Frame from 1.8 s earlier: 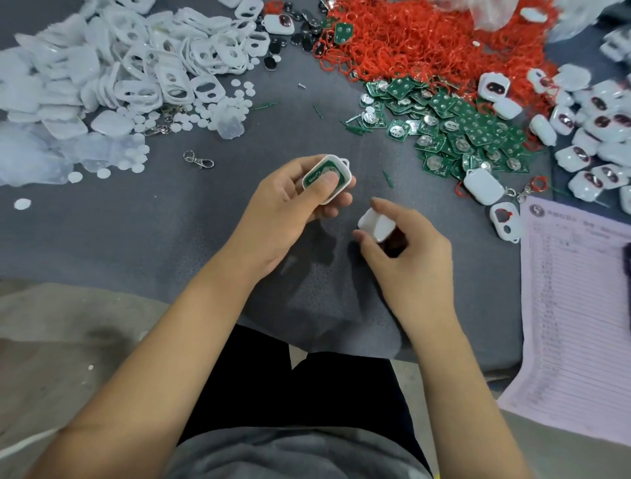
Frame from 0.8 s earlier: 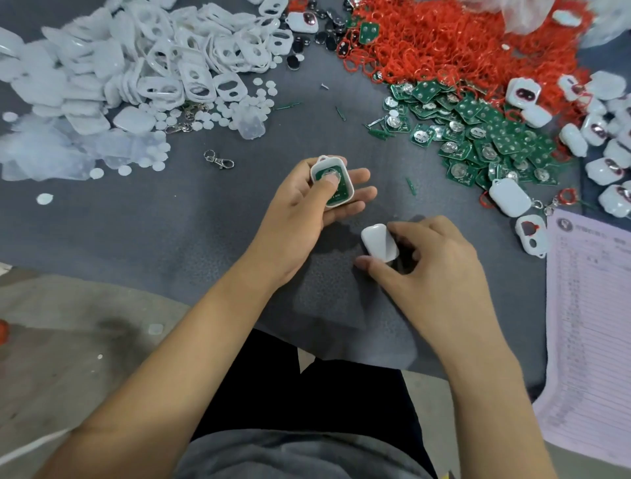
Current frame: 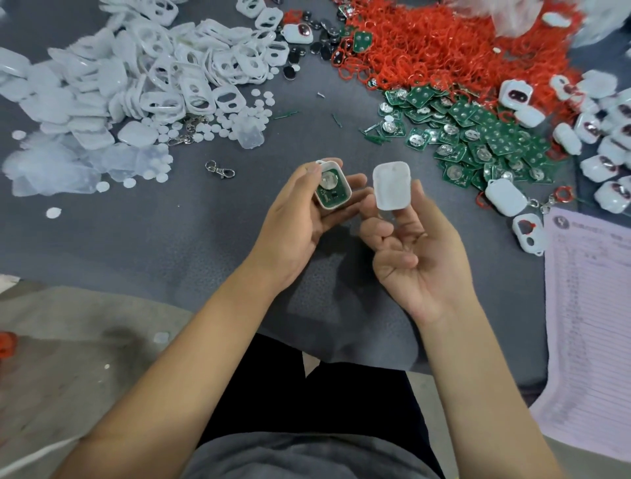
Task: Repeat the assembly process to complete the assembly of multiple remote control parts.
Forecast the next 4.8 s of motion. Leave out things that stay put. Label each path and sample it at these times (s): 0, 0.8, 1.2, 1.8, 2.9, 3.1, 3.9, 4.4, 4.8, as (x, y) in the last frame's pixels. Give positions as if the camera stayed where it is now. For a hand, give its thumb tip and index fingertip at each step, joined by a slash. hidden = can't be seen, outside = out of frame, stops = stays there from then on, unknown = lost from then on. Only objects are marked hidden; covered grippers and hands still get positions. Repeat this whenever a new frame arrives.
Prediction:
white remote shell with circuit board: (331, 186) (331, 187) (334, 189) (332, 187) (344, 185) (356, 188) stops
white back cover: (391, 186) (377, 185) (368, 177) (337, 188) (345, 185) (357, 186) stops
left hand: (317, 167)/(341, 167) (309, 165)/(346, 169) (305, 163)/(345, 172) (306, 164)/(351, 172) (338, 180)/(354, 167) (346, 185)/(357, 172) (348, 180)/(345, 206) (347, 172)/(347, 208) (340, 172)/(356, 208)
right hand: (408, 185)/(373, 190) (396, 187)/(353, 191) (369, 186)/(376, 180) (321, 198)/(346, 184) (361, 187)/(350, 180) (373, 185)/(361, 176) (372, 190)/(363, 179) (373, 186)/(363, 179) (365, 197)/(371, 162)

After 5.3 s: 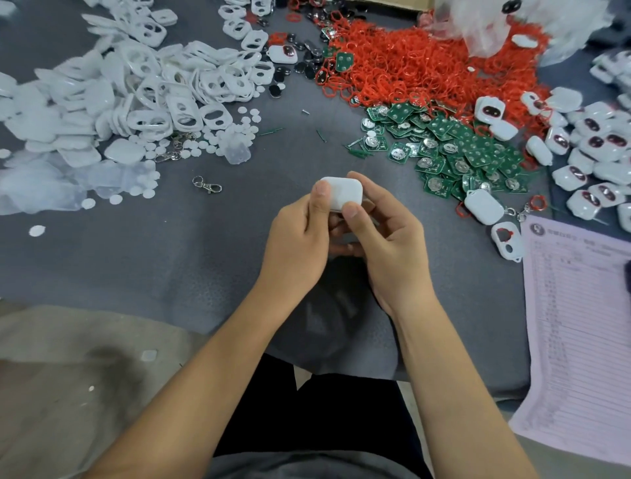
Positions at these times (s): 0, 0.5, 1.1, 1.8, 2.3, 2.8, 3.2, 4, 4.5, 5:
white remote shell with circuit board: (339, 195) (347, 196) (342, 208) (338, 211) (345, 224) (342, 209) (336, 211) (343, 219) (336, 224) (346, 208)
left hand: (322, 183)/(343, 215) (337, 197)/(341, 189) (322, 194)/(332, 191) (313, 193)/(323, 197) (333, 211)/(347, 206) (327, 203)/(337, 194) (320, 202)/(329, 191) (329, 213)/(339, 197) (327, 215)/(339, 203) (331, 210)/(333, 190)
right hand: (349, 206)/(349, 178) (360, 202)/(350, 188) (362, 200)/(347, 192) (350, 206)/(341, 195) (354, 218)/(348, 216) (352, 209)/(347, 197) (346, 210)/(342, 199) (352, 212)/(346, 210) (347, 215)/(343, 213) (348, 219)/(348, 203)

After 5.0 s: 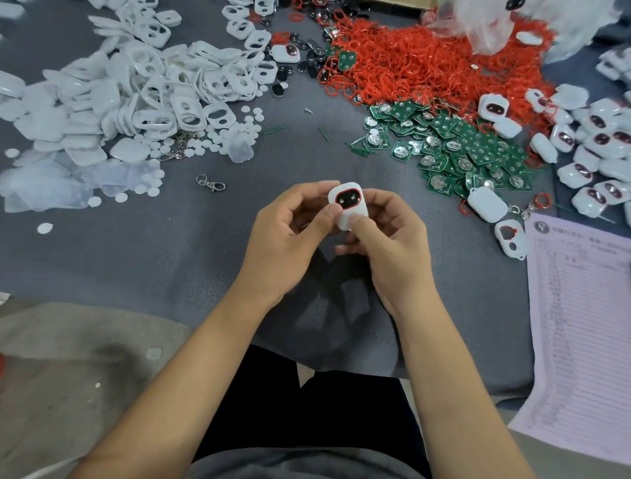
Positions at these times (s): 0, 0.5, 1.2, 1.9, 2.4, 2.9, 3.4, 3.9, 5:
white remote shell with circuit board: (348, 205) (385, 208) (549, 301) hidden hidden hidden hidden hidden hidden
white front shell with two holes: hidden hidden hidden hidden hidden hidden (143, 156) (68, 180) (212, 188)
left hand: (333, 207)/(335, 187) (369, 209)/(376, 187) (557, 227)/(562, 232) (489, 221)/(503, 224) (212, 194)/(220, 186) (167, 177)/(158, 156) (156, 184)/(111, 135) (20, 164)/(96, 172) (207, 176)/(202, 169)
right hand: (350, 217)/(350, 201) (387, 213)/(384, 204) (570, 292)/(554, 284) (508, 230)/(504, 230) (227, 193)/(221, 190) (187, 128)/(193, 115) (157, 164)/(149, 158) (155, 163)/(159, 159) (281, 202)/(264, 196)

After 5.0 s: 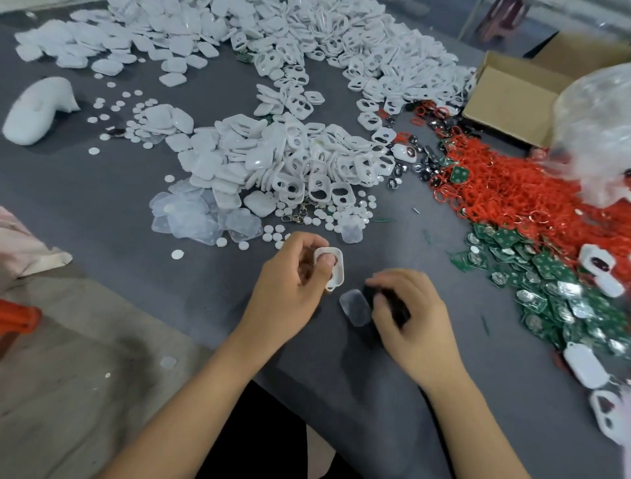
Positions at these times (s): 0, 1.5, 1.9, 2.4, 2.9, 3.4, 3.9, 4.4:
white front shell with two holes: (329, 268) (314, 257) (247, 247) (254, 254) (253, 252) (299, 306) (349, 318) (371, 333)
translucent plastic insert: (355, 307) (355, 307) (355, 307) (355, 307) (355, 307) (355, 307) (370, 315) (393, 331)
white back cover: (259, 203) (259, 203) (259, 203) (260, 205) (255, 211) (364, 259) (408, 328) (408, 328)
small white round button: hidden (381, 248) (383, 250) (383, 250) (383, 250) (383, 250) (383, 250) (413, 264)
left hand: (329, 256)/(327, 249) (309, 252)/(311, 238) (234, 233)/(242, 229) (242, 239)/(252, 234) (242, 236)/(252, 233) (290, 291)/(322, 299) (382, 327)/(375, 295) (403, 338)/(402, 314)
right hand: (384, 298)/(370, 287) (365, 234)/(360, 229) (251, 209)/(251, 183) (264, 209)/(262, 194) (257, 213)/(253, 203) (371, 248)/(356, 252) (396, 257)/(396, 245) (416, 265)/(418, 267)

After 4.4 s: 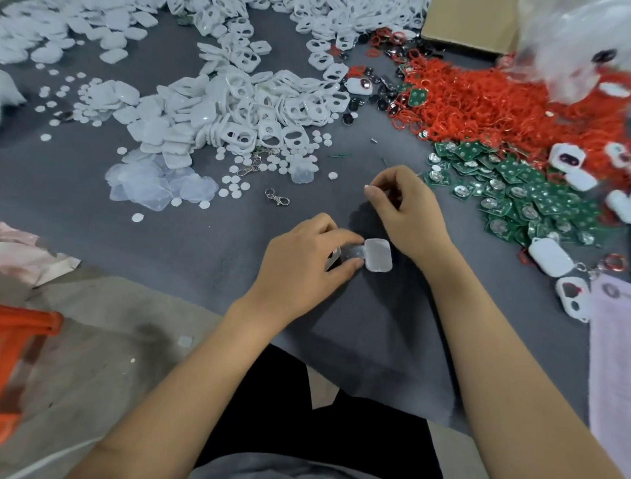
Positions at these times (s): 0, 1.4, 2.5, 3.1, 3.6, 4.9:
white front shell with two holes: (332, 259) (366, 284) (372, 282) (370, 288) (375, 274) (374, 268)
translucent plastic insert: (353, 254) (414, 283) (400, 285) stops
white back cover: (378, 255) (433, 290) (423, 285) (431, 287) stops
small white round button: (368, 189) hidden hidden hidden hidden (453, 295)
left hand: (362, 257)/(361, 237) (389, 297)/(397, 259) (394, 302)/(401, 285) (383, 295)/(379, 280) (380, 290)/(385, 274) (386, 277)/(384, 269)
right hand: (371, 190)/(374, 192) (454, 289)/(449, 290) (425, 303)/(429, 302) (429, 303)/(425, 297) (414, 300)/(414, 287) (466, 279)/(461, 289)

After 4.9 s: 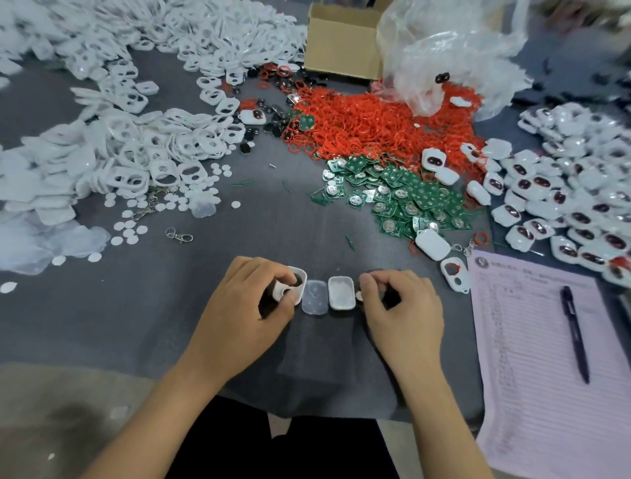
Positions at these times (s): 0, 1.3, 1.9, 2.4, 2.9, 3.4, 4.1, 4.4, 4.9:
green circuit board: (319, 198) (316, 188) (327, 157) hidden hidden hidden (363, 272) (364, 268) (350, 259)
red oval ring: hidden hidden hidden hidden (279, 147) (280, 149) (339, 263) (341, 259) (325, 253)
black oval lens: hidden hidden hidden hidden (245, 148) (265, 125) (300, 263) (297, 261) (293, 252)
left hand: (294, 293)/(291, 286) (293, 166)/(293, 159) (295, 156)/(292, 155) (284, 141)/(281, 130) (253, 147)/(242, 139) (258, 124)/(260, 122) (294, 264)/(295, 260) (290, 260)/(293, 257) (286, 250)/(291, 230)
right hand: (367, 278)/(365, 288) (326, 202)/(340, 199) (328, 180)/(335, 175) (293, 133)/(284, 144) (282, 147)/(279, 156) (285, 152)/(280, 154) (344, 260)/(340, 267) (343, 256)/(348, 265) (323, 249)/(339, 260)

